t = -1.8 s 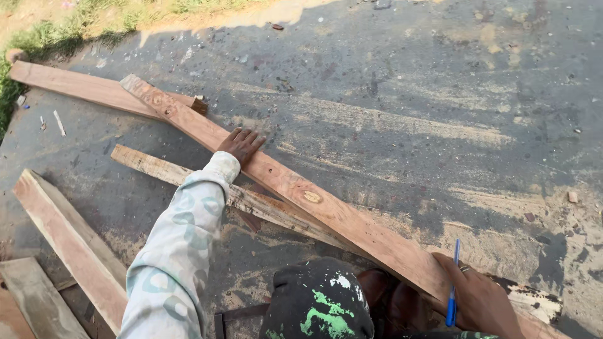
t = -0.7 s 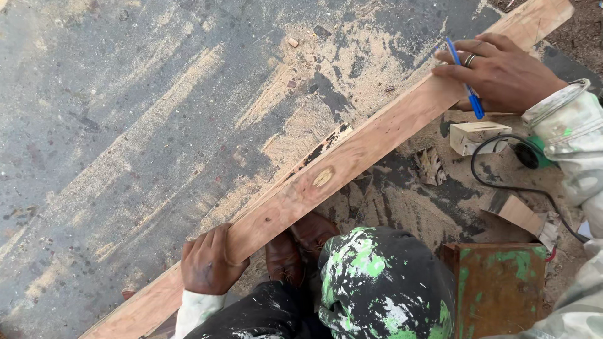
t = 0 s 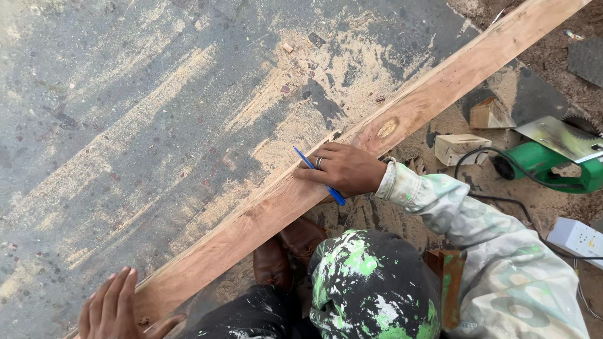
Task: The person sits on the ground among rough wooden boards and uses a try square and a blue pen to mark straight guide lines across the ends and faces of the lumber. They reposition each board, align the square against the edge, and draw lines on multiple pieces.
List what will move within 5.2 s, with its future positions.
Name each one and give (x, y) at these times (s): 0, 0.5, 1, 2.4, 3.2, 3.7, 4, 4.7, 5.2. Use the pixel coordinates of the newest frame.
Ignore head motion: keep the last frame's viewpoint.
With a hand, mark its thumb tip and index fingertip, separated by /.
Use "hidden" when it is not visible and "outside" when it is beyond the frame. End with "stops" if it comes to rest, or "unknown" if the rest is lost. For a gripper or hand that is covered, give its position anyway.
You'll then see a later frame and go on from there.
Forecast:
reddish wooden board with knots: (306, 188) (297, 195) (292, 194) (218, 219) (196, 259) (179, 263) (178, 249) (164, 269) (166, 268)
blue ballpoint pen: (319, 176) (345, 158) hidden (247, 167) (172, 207) (199, 223) (204, 215) (192, 226) (194, 225)
dark metal try square: outside outside outside outside outside outside outside (187, 278) (200, 263)
left hand: (177, 313)/(130, 274) (177, 314)/(140, 293) (237, 241)/(223, 220) outside outside outside (213, 320)/(202, 323) (257, 263)/(249, 249) (264, 252)/(261, 247)
right hand: (317, 187)/(294, 170) (350, 172)/(322, 153) unknown

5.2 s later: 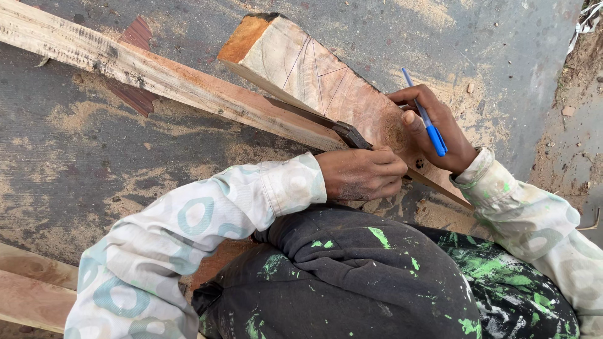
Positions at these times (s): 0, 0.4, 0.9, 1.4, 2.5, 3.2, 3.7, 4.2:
blue ballpoint pen: (425, 112) (424, 112) (427, 116) (425, 119) (430, 144) stops
left hand: (372, 178)/(380, 175) (388, 161)/(400, 157) (401, 182)/(404, 168) (382, 177)/(403, 164) (383, 156)/(397, 151) stops
right hand: (409, 116)/(392, 98) (408, 118)/(393, 101) (398, 132)/(401, 114) (399, 134)/(405, 126) (393, 170)/(415, 154) (394, 169)/(413, 153) stops

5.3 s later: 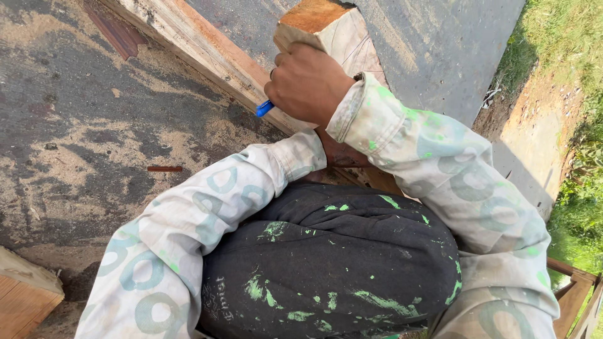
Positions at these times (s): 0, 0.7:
reddish wooden board with knots: (356, 71) (360, 58)
blue ballpoint pen: (268, 106) (283, 106)
right hand: (280, 92)/(294, 92) (299, 96)/(316, 98)

